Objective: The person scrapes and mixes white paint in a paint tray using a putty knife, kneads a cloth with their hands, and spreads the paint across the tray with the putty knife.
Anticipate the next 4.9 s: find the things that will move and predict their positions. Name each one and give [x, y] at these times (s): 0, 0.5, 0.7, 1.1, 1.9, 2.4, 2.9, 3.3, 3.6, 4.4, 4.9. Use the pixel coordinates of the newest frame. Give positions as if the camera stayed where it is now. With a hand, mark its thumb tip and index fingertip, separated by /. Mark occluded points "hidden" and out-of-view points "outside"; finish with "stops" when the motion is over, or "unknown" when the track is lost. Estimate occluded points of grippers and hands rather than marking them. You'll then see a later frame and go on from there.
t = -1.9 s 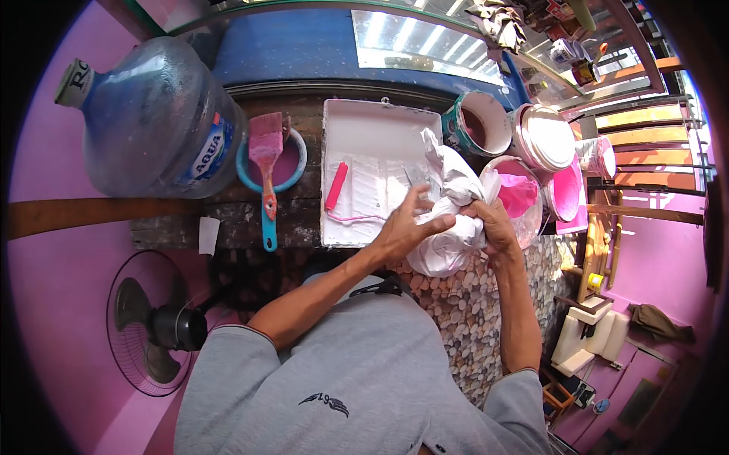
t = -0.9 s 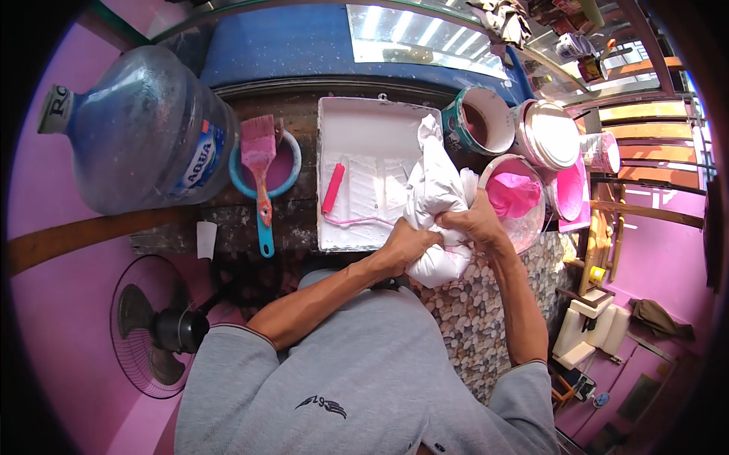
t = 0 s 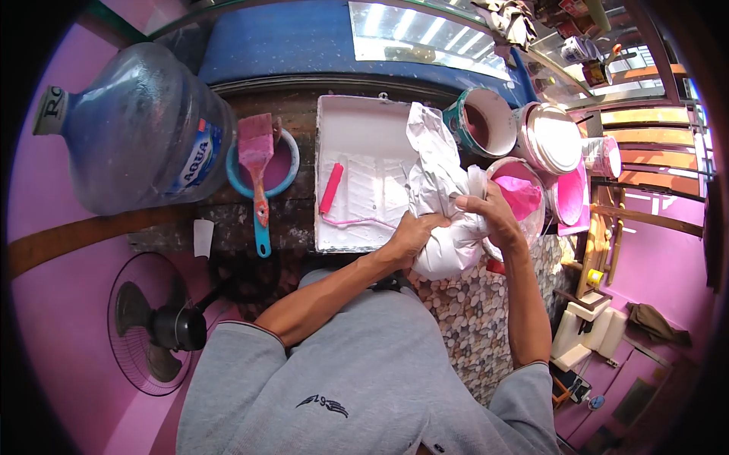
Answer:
white cloth-like bag: [444, 199] [437, 195] [435, 196] [432, 199] [434, 206] [438, 200] [438, 191] [430, 171] [431, 171] [423, 164] [409, 158]
left hand: [448, 220]/[451, 215] [442, 227]/[452, 215] [443, 232]/[449, 220] [438, 186]/[435, 189] [441, 201]/[451, 202] [443, 187]/[441, 200] [448, 188]/[433, 176] [443, 171]/[426, 161] [444, 167]/[429, 160] [446, 159]/[436, 162] [431, 146]/[418, 151]
right hand: [456, 206]/[451, 185] [425, 198]/[431, 187] [430, 200]/[430, 192] [431, 195]/[430, 186] [412, 180]/[434, 165] [425, 170]/[427, 161] [406, 155]/[426, 147] [421, 136]/[425, 138] [424, 129]/[429, 134] [415, 136]/[417, 113] [382, 126]/[400, 119]

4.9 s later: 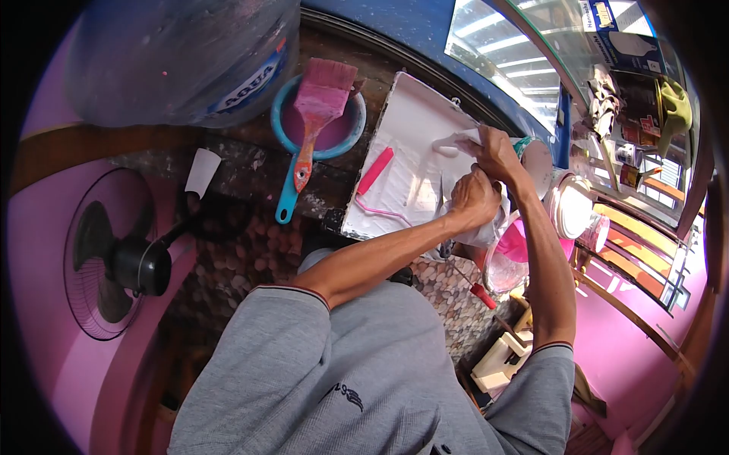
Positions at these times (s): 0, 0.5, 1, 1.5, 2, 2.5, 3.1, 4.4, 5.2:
white cloth-like bag: [472, 182] [464, 161] [468, 160] [473, 168] [485, 184] [488, 198] [488, 198] [478, 199] [490, 231]
left hand: [498, 183]/[479, 177] [488, 160]/[467, 159] [484, 170]/[466, 161] [489, 174]/[472, 167] [499, 183]/[484, 175] [501, 190]/[484, 183] [506, 194]/[486, 187] [493, 198]/[473, 188] [484, 241]/[468, 222]
right hand: [462, 141]/[479, 141] [450, 117]/[461, 115] [459, 117]/[460, 125] [458, 128]/[461, 128] [477, 145]/[483, 124] [484, 147]/[488, 143] [487, 152]/[489, 151] [485, 156]/[482, 154] [522, 246]/[529, 227]

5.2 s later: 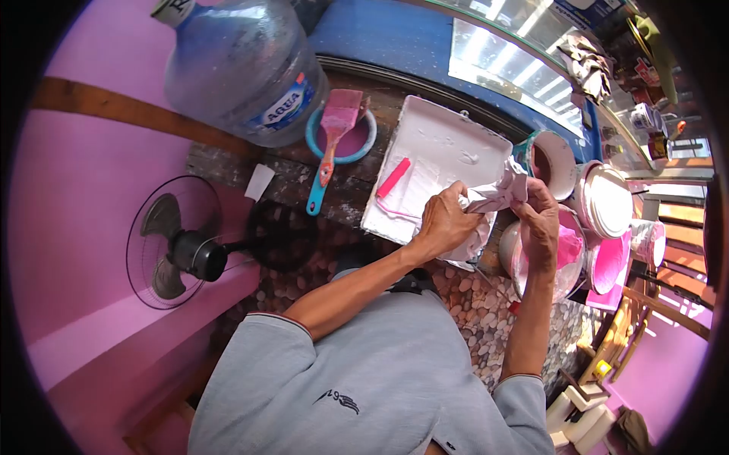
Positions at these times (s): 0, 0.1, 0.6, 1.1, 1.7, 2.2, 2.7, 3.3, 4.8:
white cloth-like bag: [487, 205] [473, 215] [261, 259] [176, 210] [194, 153] [212, 148] [217, 154] stops
metal putty knife: [470, 215] [470, 215] [470, 215] [470, 215] [470, 215] [470, 215] [472, 217] [485, 188] [466, 167]
left hand: [482, 215]/[465, 200] [474, 224]/[452, 207] [269, 246]/[254, 212] [165, 203]/[174, 183] [178, 153]/[187, 141] [209, 141]/[213, 139] [203, 178]/[211, 185] [268, 214]/[277, 216] [267, 213]/[277, 216]
right hand: [512, 204]/[515, 182] [499, 214]/[503, 191] [276, 227]/[256, 206] [192, 190]/[182, 180] [259, 210]/[268, 197] [446, 269]/[454, 262] [466, 241]/[477, 241] [483, 206]/[492, 205] [465, 191]/[472, 181]

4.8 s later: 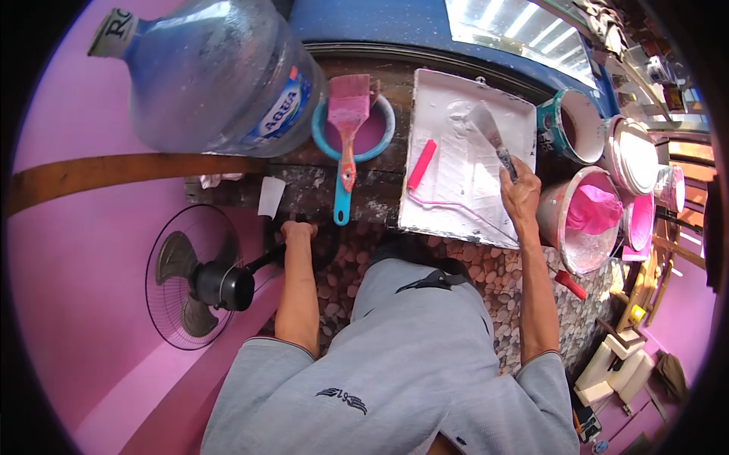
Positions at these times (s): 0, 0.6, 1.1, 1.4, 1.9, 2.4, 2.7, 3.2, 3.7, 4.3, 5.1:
metal putty knife: [494, 139] [481, 151] [493, 153] [499, 150] [473, 147] [461, 140] [464, 131] [461, 130] [464, 127] [458, 124] [489, 154]
left hand: [286, 226]/[297, 226] [197, 234]/[222, 215] [86, 201]/[101, 165] [90, 194]/[108, 163] [90, 196]/[110, 158] [89, 197]/[112, 161] [95, 187]/[111, 166] [92, 193]/[108, 162] [88, 199]/[113, 159] stops
right hand: [504, 169]/[509, 157] [492, 175]/[498, 163] [497, 177]/[504, 167] [503, 171]/[508, 161] [479, 167]/[478, 165] [470, 156]/[471, 153] [472, 153]/[474, 149] [469, 148]/[470, 146] [469, 142]/[469, 142] [464, 141]/[465, 138] [493, 167]/[499, 163]

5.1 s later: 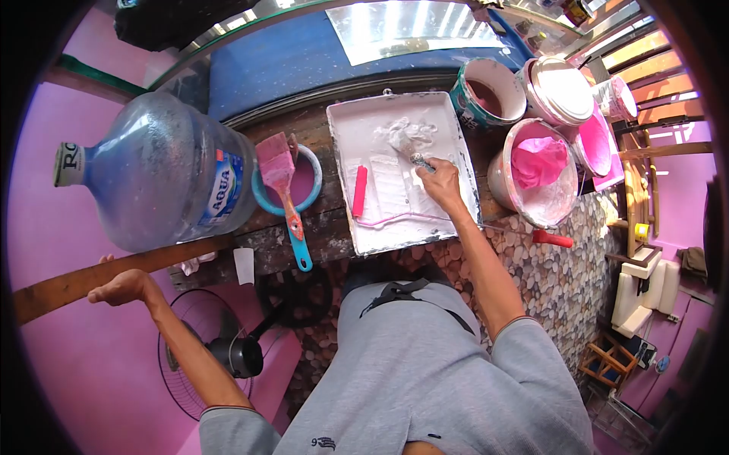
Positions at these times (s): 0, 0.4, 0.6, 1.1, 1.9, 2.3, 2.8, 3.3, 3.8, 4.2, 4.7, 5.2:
metal putty knife: [413, 157] [419, 154] [410, 157] [435, 146] [388, 153] [385, 154] [390, 146] [382, 143] [396, 138] [408, 140] [394, 128] [437, 153]
right hand: [422, 167]/[428, 160] [424, 169]/[427, 162] [418, 171]/[421, 166] [441, 166]/[447, 159] [398, 170]/[401, 168] [396, 171]/[398, 167] [403, 159]/[406, 155] [402, 151]/[404, 149] [415, 146]/[425, 148] [429, 147]/[435, 145] [413, 137]/[424, 137] [453, 162]/[462, 166]

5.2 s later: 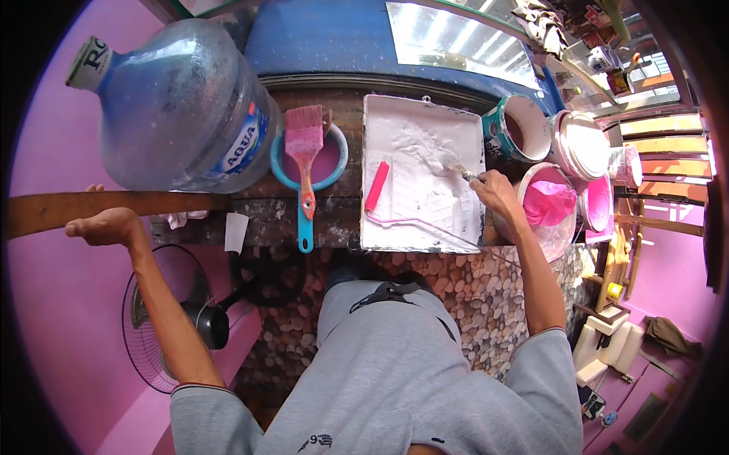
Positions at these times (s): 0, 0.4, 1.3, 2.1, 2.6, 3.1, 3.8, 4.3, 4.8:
metal putty knife: [461, 171] [449, 198] [453, 205] [451, 168] [447, 171] [439, 162] [420, 156] [414, 147] [405, 147]
right hand: [475, 183]/[481, 189] [463, 222]/[466, 224] [461, 224]/[464, 226] [460, 185]/[464, 185] [459, 183]/[462, 184] [446, 176]/[449, 179] [429, 165]/[432, 170] [417, 157]/[421, 159] [414, 156]/[418, 159]

